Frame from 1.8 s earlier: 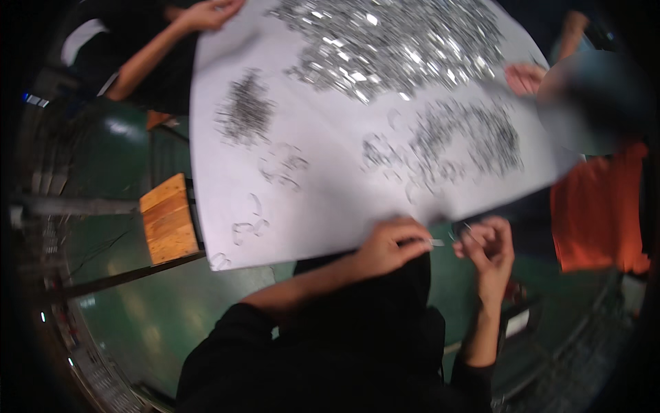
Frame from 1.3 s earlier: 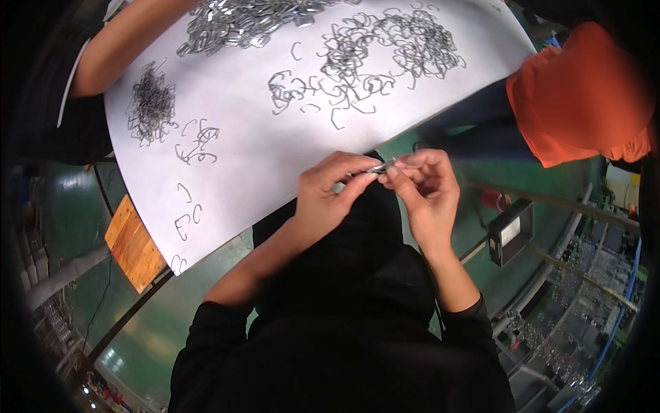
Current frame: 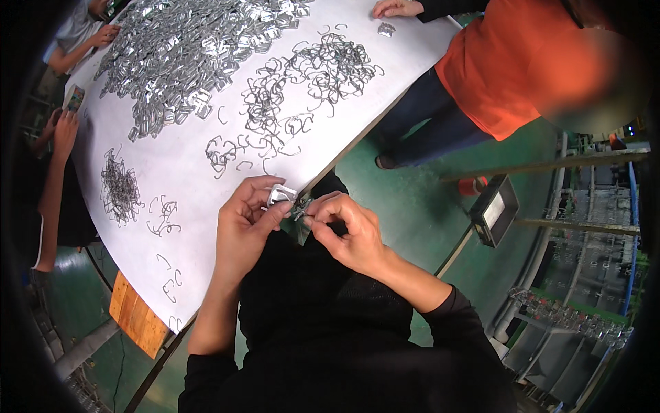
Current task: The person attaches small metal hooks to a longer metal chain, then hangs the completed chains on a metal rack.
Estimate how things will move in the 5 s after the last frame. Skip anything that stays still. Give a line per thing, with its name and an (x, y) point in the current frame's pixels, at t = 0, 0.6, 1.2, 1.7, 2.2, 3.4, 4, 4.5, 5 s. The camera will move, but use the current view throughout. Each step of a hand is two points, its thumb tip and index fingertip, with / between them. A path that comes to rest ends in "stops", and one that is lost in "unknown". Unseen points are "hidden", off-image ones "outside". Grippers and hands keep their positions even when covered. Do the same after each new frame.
chain of metal buckles and hooks: (298, 210) (304, 209) (317, 214) (321, 222) (332, 230) (337, 217) (338, 193) (366, 167) (457, 232)
silver metal buckle: (282, 195) (294, 203) (308, 213) (304, 211) (306, 214) (307, 203) (317, 188) (384, 166) hidden
curved wire hook: hidden hidden hidden hidden hidden (306, 108) (329, 187) (406, 163) hidden
left hand: (283, 203)/(281, 181) (293, 215)/(289, 193) (296, 221)/(301, 208) (297, 219)/(302, 209) (299, 220)/(304, 212) (297, 214)/(303, 203) (306, 197)/(311, 184) (325, 167)/(324, 132) (321, 90)/(333, 68)
right hand: (311, 222)/(320, 217) (312, 226)/(321, 222) (330, 165)/(335, 159) (269, 102)/(270, 92) (303, 78)/(299, 70) (306, 108)/(311, 102) (337, 186)/(349, 174) (414, 174)/(437, 168) unknown

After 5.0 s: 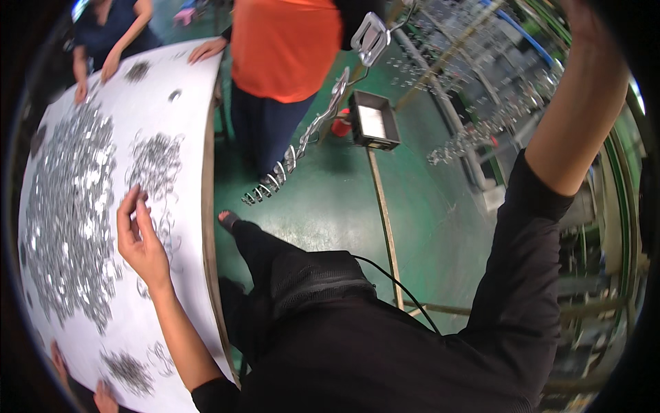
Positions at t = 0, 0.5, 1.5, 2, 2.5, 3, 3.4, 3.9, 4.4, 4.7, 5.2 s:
chain of metal buckles and hooks: (298, 185) (452, 149) (535, 121) (517, 115) (471, 146) (471, 146) (471, 146) (471, 146) (471, 146) hidden hidden
second chain of metal buckles and hooks: hidden hidden hidden hidden hidden hidden (427, 167) (426, 170) (443, 179) (416, 184) (254, 190)
left hand: (139, 206)/(134, 187) (206, 205)/(204, 192) (190, 215)/(193, 203) (191, 216)/(194, 207) (181, 218)/(191, 205) (176, 211)/(186, 204) (178, 207)/(187, 203) (178, 206)/(186, 202) (189, 205)/(196, 200) (211, 206)/(212, 195) (117, 206)/(109, 203)

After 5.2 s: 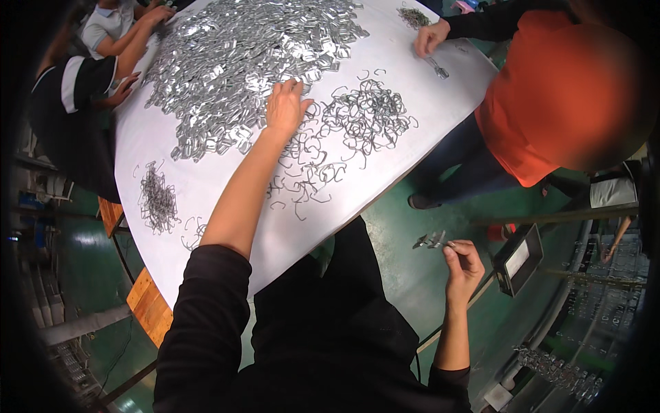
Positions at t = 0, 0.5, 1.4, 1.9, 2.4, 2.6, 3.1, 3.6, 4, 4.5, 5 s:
second chain of metal buckles and hooks: (429, 241) (390, 233) (361, 228) (348, 233) (354, 230) (358, 230) (359, 232) (350, 241) (344, 240) (342, 245) (335, 245)
silver metal buckle: (289, 83) (324, 124) (364, 227) (349, 231) (355, 226) (359, 226) (370, 229) hidden hidden hidden hidden
curved wire hook: hidden hidden hidden hidden (382, 199) (366, 230) (384, 228) hidden hidden hidden hidden
silver metal buckle: hidden hidden hidden hidden hidden hidden (235, 143) (321, 202) (344, 229) (341, 244) (335, 244)
left hand: (307, 98)/(303, 88) (323, 127)/(322, 124) (349, 237)/(351, 227) (336, 240)/(336, 231) (341, 237)/(339, 230) (346, 238)/(343, 229) (252, 152)/(246, 140) (314, 199)/(313, 195) (338, 237)/(346, 213) (337, 256)/(345, 233) (331, 254)/(334, 241)
right hand: (445, 250)/(450, 249) (400, 238)/(404, 237) (406, 160)/(409, 160) (391, 126)/(395, 123) (386, 203)/(398, 193) (373, 233)/(386, 223) (381, 238)/(402, 240) (363, 244)/(378, 245) (350, 248)/(362, 247) (327, 154)/(327, 150) (329, 150)/(332, 149)

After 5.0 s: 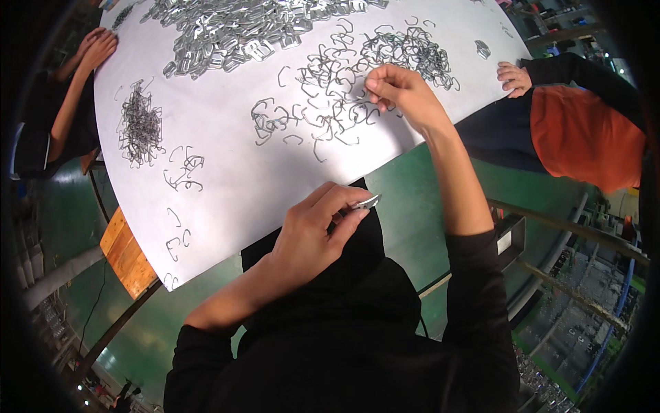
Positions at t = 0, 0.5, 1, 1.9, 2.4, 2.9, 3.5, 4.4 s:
second chain of metal buckles and hooks: (366, 202) (383, 199) (390, 202) (382, 196) (385, 205) (381, 206) (391, 205) (380, 205)
silver metal buckle: (368, 201) (386, 199) (403, 203) hidden hidden hidden hidden hidden
curved wire hook: (368, 91) (400, 197) (421, 208) hidden hidden hidden hidden hidden
silver metal buckle: hidden hidden (251, 48) (388, 191) (388, 204) (383, 207) (393, 206) (391, 206)
curved wire hook: hidden hidden hidden hidden hidden (362, 86) (405, 207) (405, 209)
left hand: (359, 212)/(365, 197) (371, 209)/(383, 190) (263, 63)/(258, 48) (374, 198)/(383, 182) (376, 215)/(386, 199) (369, 217)/(383, 202) (375, 213)/(391, 194) (237, 56)/(237, 50)
right hand: (365, 89)/(367, 89) (408, 205)/(419, 196) (418, 221)/(436, 223) (385, 210)/(394, 211) (360, 104)/(364, 100) (365, 88)/(368, 87) (408, 216)/(436, 200) (400, 218)/(424, 221)

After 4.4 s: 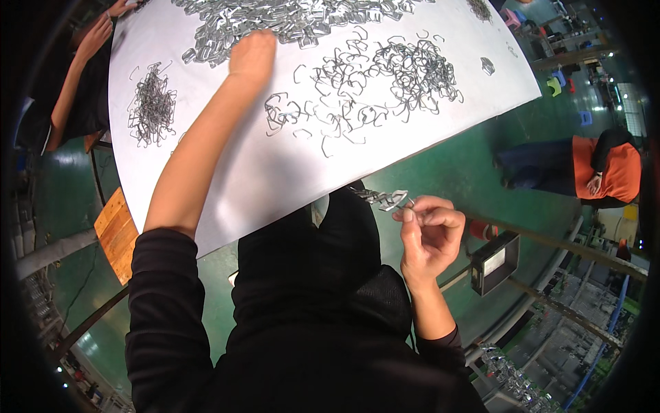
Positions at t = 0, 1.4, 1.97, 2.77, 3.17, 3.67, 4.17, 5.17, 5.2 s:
second chain of metal buckles and hooks: (384, 199) (361, 199) (366, 190) (363, 200) (365, 200) (374, 198) (371, 202) (382, 204) (381, 203)
silver metal buckle: (270, 36) (363, 198) (365, 188) (372, 199) hidden hidden hidden hidden hidden
curved wire hook: hidden (336, 105) (375, 189) (380, 203) hidden hidden hidden hidden hidden
silver metal buckle: hidden hidden hidden (298, 79) (372, 182) (376, 198) (373, 202) (389, 200) (390, 199)
left hand: (258, 50)/(258, 44) (353, 208)/(362, 197) (351, 201)/(362, 183) (293, 87)/(290, 84) (356, 194)/(363, 183) (364, 209)/(369, 197) (360, 210)/(365, 200) (357, 203)/(370, 178) (344, 186)/(355, 160)
right hand: (403, 214)/(426, 217) (340, 109)/(346, 108) (384, 198)/(402, 194) (381, 213)/(399, 218) (369, 206)/(384, 208) (352, 79)/(351, 78) (349, 84)/(346, 79) (403, 211)/(405, 203) (405, 211)/(407, 205)

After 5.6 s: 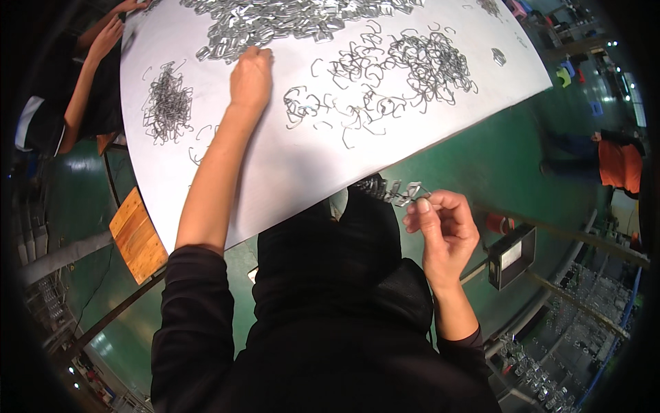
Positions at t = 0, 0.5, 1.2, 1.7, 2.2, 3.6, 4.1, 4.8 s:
second chain of metal buckles and hooks: (394, 191) (403, 178) (400, 189) (395, 178) (400, 180) (395, 177) (395, 191) (408, 185)
silver metal buckle: (264, 55) (410, 168) (406, 190) (398, 175) (419, 178) hidden hidden hidden
curved wire hook: hidden hidden (360, 52) (423, 168) (437, 182) hidden hidden hidden
silver metal buckle: hidden hidden hidden hidden hidden (397, 176) (397, 191) (408, 183)
curved wire hook: hidden hidden hidden hidden hidden hidden (376, 68) (420, 178)
left hand: (275, 61)/(271, 55) (397, 177)/(399, 170) (391, 201)/(390, 189) (383, 185)/(389, 172) (315, 92)/(315, 73) (390, 185)/(397, 169) (386, 201)/(395, 181) (391, 197)/(408, 174)
right hand: (422, 203)/(425, 200) (397, 188)/(405, 184) (366, 60)/(367, 56) (424, 173)/(435, 146) (429, 195)/(456, 191) (413, 105)/(415, 103) (384, 70)/(383, 67) (422, 191)/(420, 187)

